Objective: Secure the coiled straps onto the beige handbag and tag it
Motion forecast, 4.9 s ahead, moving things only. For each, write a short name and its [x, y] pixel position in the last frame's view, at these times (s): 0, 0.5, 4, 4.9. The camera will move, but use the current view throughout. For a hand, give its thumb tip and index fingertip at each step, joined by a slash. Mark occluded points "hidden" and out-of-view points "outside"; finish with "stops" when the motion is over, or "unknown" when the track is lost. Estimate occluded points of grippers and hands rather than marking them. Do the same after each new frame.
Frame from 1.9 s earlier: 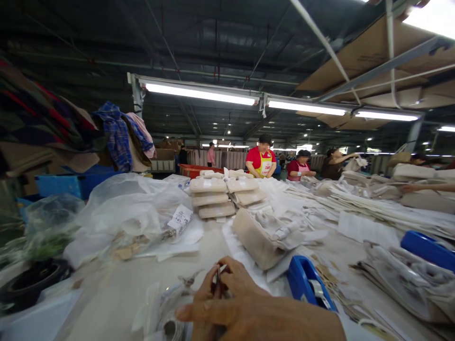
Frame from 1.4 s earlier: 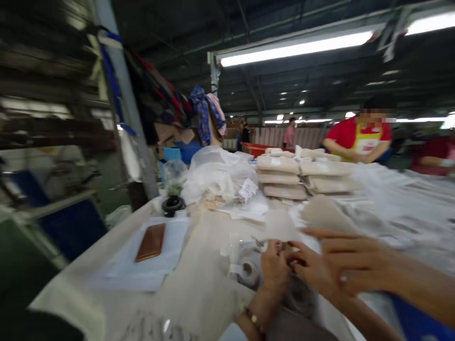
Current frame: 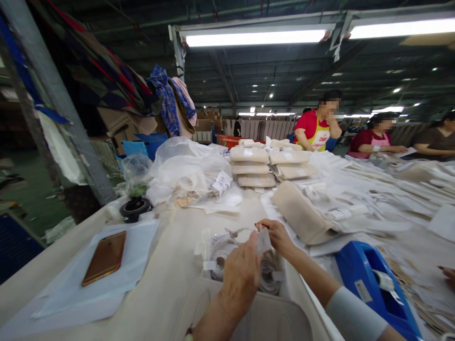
small brown tag: [262, 238] [250, 239] hidden hidden
white paper strip: [307, 301] [307, 296] hidden outside
left hand: [256, 255]/[257, 239] [262, 275]/[257, 265] [275, 335]/[293, 324] [258, 328]/[289, 296]
right hand: [257, 227]/[255, 233] [272, 224]/[274, 224] unknown

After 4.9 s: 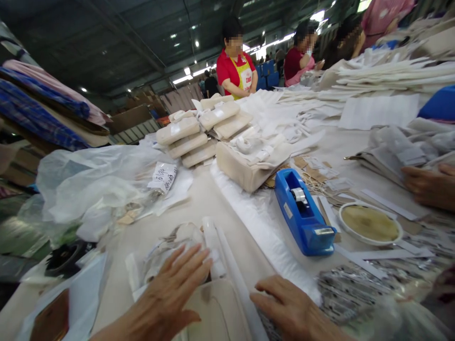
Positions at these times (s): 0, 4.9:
left hand: [195, 305]/[212, 264] [211, 166]/[221, 164]

